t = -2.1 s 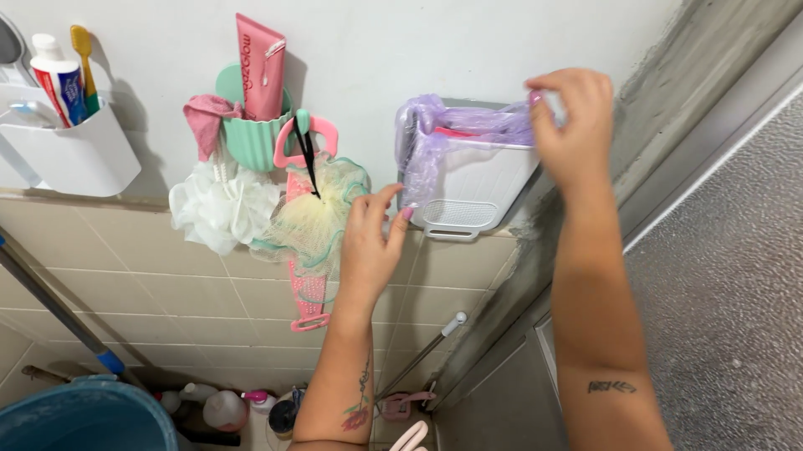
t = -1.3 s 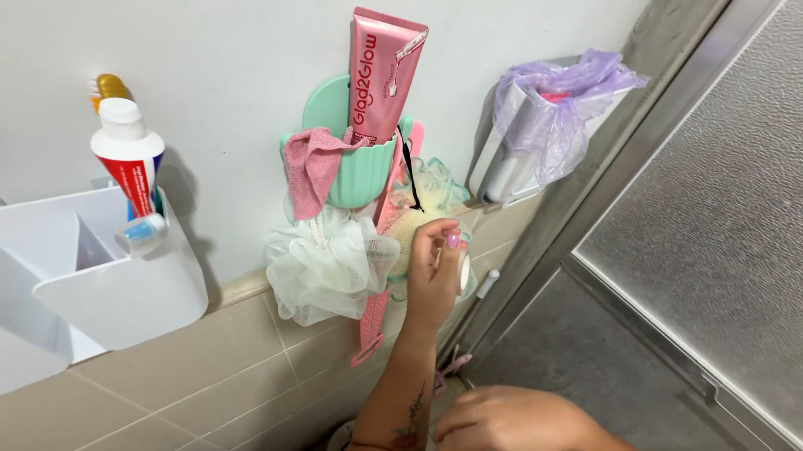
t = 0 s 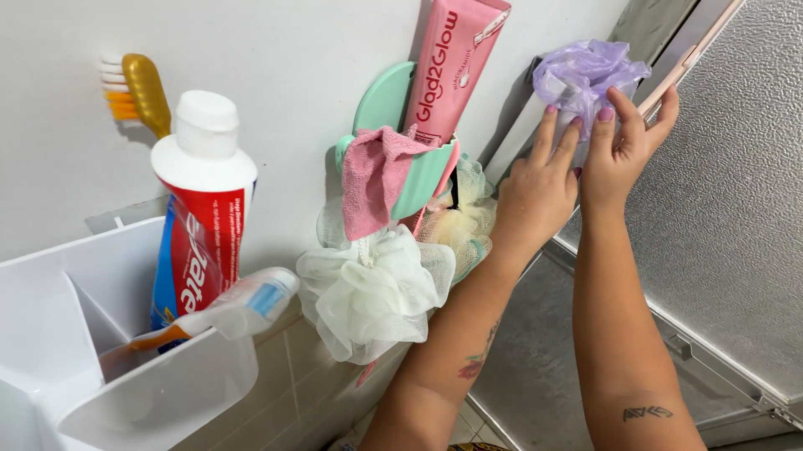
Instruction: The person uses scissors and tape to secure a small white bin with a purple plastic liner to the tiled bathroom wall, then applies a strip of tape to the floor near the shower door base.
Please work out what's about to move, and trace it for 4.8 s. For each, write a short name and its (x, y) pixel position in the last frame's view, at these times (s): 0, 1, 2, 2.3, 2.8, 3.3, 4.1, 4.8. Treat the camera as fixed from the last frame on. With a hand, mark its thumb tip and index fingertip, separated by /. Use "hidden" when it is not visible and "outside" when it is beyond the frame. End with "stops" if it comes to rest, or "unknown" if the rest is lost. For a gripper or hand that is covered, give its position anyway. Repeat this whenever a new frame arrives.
pale pink scissors: (688, 60) (595, 82) (539, 90) (530, 92) (510, 325) outside outside outside
small white piece of tape backing: hidden (443, 154) (425, 148) (458, 185) (572, 398) outside outside hidden
left hand: (571, 176)/(574, 124) (477, 132)/(478, 104) (464, 122)/(453, 111) (494, 147)/(495, 111) (574, 357)/(564, 367) outside outside outside
right hand: (607, 112)/(606, 100) (634, 119)/(623, 101) (590, 112)/(611, 89) (603, 129)/(623, 107) (628, 338)/(608, 322) outside outside outside

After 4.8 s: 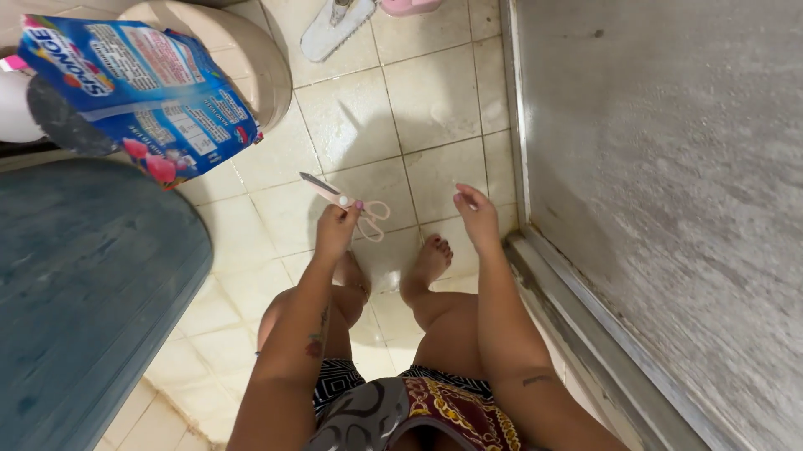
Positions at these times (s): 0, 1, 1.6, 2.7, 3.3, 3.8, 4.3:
pale pink scissors: (348, 204) (314, 163) (295, 184) (375, 145) (406, 170) (407, 169) (360, 153)
left hand: (360, 204)/(357, 208) (322, 170)/(314, 176) (304, 187)/(294, 193) (370, 169)/(360, 169) (393, 190)/(384, 186) (395, 187)/(388, 182) (351, 178)/(344, 176)
right hand: (458, 195)/(459, 187) (481, 147)/(483, 136) (395, 97)/(389, 79) (484, 242)/(495, 234) (474, 252)/(488, 245) (453, 253)/(461, 252) (456, 149)/(466, 130)

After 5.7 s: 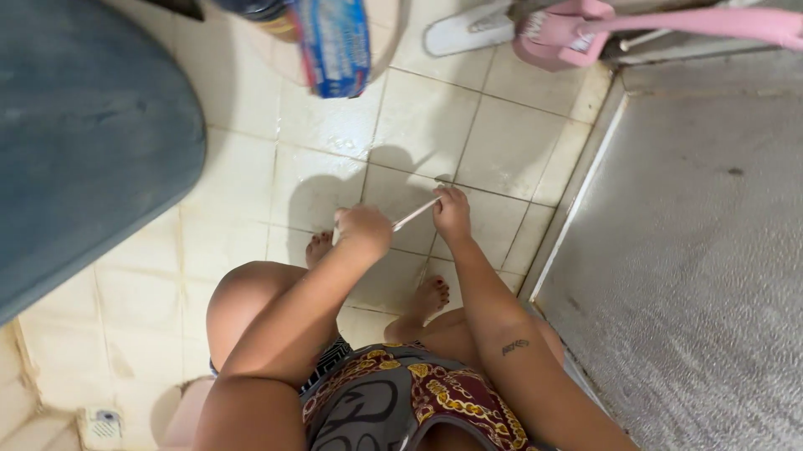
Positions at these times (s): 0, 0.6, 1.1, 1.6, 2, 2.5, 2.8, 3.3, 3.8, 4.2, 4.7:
pale pink scissors: (408, 218) (189, 288) (236, 218) (124, 447) outside outside outside hidden hidden hidden hidden
small white piece of tape backing: (338, 231) hidden hidden hidden hidden hidden outside hidden hidden hidden hidden
frosted door with metal frame: (690, 263) (690, 263) (690, 263) (690, 263) (690, 263) (690, 263) (690, 263) (690, 263) outside outside hidden
left hand: (379, 237)/(376, 233) (197, 295)/(189, 299) (248, 232)/(239, 234) outside/(163, 443) outside outside outside unknown
right hand: (440, 202)/(436, 190) (407, 176)/(404, 166) (580, 198)/(592, 186) outside/(523, 443) outside outside outside unknown

